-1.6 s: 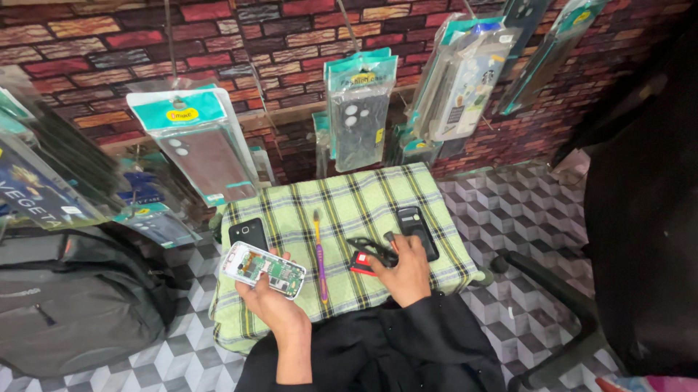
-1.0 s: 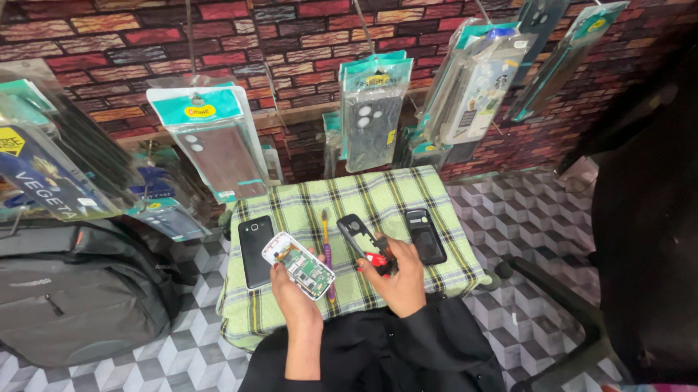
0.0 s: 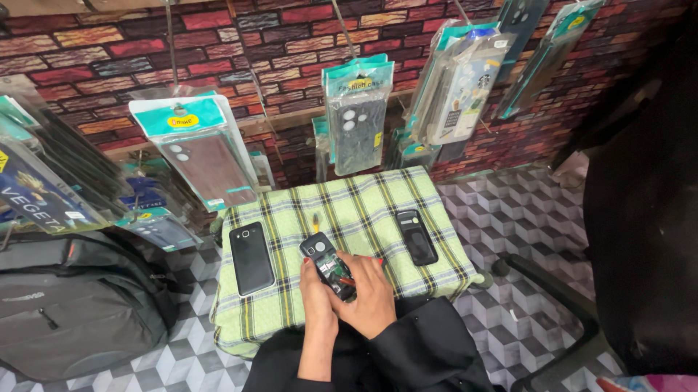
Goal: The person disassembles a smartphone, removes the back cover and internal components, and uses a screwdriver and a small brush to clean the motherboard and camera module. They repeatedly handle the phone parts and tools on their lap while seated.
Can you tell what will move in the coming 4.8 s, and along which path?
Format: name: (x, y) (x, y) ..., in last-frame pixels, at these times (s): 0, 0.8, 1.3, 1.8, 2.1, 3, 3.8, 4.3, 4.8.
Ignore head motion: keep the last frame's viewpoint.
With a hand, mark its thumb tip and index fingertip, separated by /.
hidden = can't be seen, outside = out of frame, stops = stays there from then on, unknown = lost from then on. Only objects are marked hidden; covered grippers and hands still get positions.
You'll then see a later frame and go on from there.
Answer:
white phone with exposed circuit board: (326, 269) (322, 270) (326, 263) (328, 262) (330, 262) (314, 268) (285, 271) (292, 271) (294, 270)
black phone inner frame: (328, 266) (324, 266) (327, 261) (331, 260) (332, 260) (357, 245) (364, 253) (358, 250) (358, 250)
yellow and purple toothbrush: (316, 225) (316, 225) (316, 225) (316, 225) (316, 225) (316, 225) (316, 225) (319, 260) (346, 264)
small orange and black screwdriver: hidden (348, 260) (362, 264) (366, 264) (366, 264) (379, 263) (356, 276) (341, 284) hidden
left hand: (307, 261)/(320, 254) (315, 264)/(317, 250) (321, 260)/(321, 242) (333, 263)/(329, 242) (334, 262)/(330, 240) (305, 267)/(302, 251) (275, 271)/(270, 255) (283, 271)/(277, 255) (280, 267)/(281, 252)
right hand: (326, 288)/(342, 253) (345, 267)/(338, 252) (354, 274)/(347, 267) (354, 276)/(349, 265) (355, 277)/(350, 264) (371, 266)/(360, 253) (355, 271)/(352, 242) (338, 294)/(340, 279) (368, 280)/(367, 274)

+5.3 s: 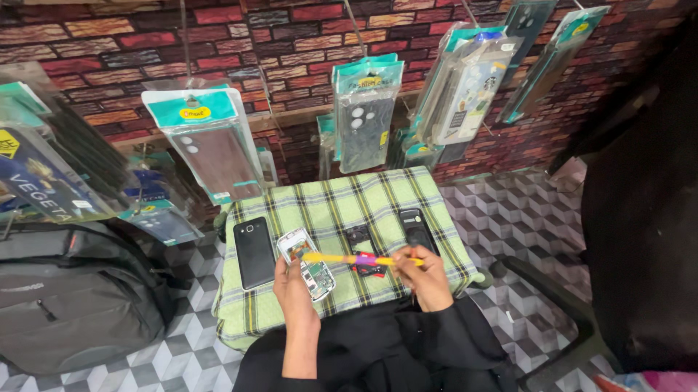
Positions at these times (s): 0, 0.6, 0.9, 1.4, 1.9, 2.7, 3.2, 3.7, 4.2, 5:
white phone with exposed circuit board: (306, 264) (304, 264) (303, 266) (311, 258) (310, 255) (321, 256) (298, 252) (280, 250) (284, 249) (300, 249)
yellow and purple toothbrush: (361, 259) (342, 270) (341, 267) (340, 263) (347, 263) (349, 262) (343, 270) (344, 283) (348, 270) (344, 271)
small orange and black screwdriver: hidden (390, 264) (375, 240) stops
left hand: (294, 261)/(295, 247) (303, 254)/(298, 245) (301, 256)/(295, 247) (297, 260)/(300, 240) (307, 264)/(292, 237) (313, 262)/(307, 236) (293, 261)/(280, 236) (280, 261)/(263, 235) (287, 257)/(270, 233) (301, 259)/(284, 233)
right hand: (399, 258)/(397, 258) (382, 266)/(384, 252) (377, 258)/(370, 237) (358, 281)/(342, 258) (360, 278)/(349, 257) (357, 276)/(349, 254) (354, 284)/(343, 264) (359, 294)/(341, 277) (359, 282)/(348, 262) (356, 285)/(345, 265)

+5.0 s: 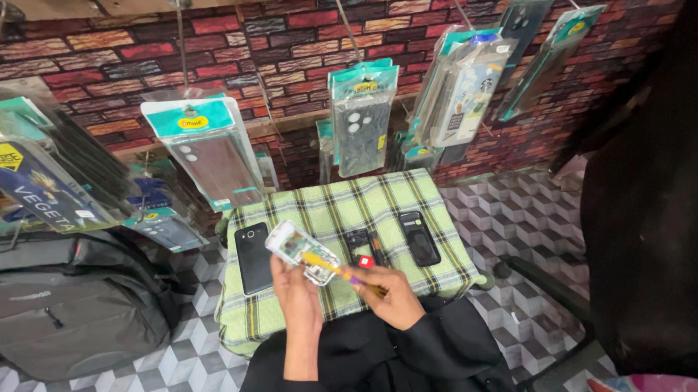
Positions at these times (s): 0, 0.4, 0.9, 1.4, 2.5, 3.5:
white phone with exposed circuit board: (302, 253) (318, 253) (308, 254) (301, 265) (308, 270) (307, 270)
black phone inner frame: (359, 249) (359, 249) (359, 249) (359, 249) (359, 249) (328, 260)
yellow and purple toothbrush: (346, 274) (352, 263) (355, 263) (360, 260) (348, 277) (351, 300)
left hand: (303, 263)/(286, 238) (315, 264)/(300, 239) (305, 263)/(289, 238) (310, 263)/(294, 246) (306, 265)/(303, 251) (292, 266)/(304, 251)
right hand: (358, 288)/(347, 268) (360, 277)/(352, 256) (362, 275)/(357, 253) (370, 276)/(364, 257) (364, 276)/(362, 267) (365, 270)/(354, 272)

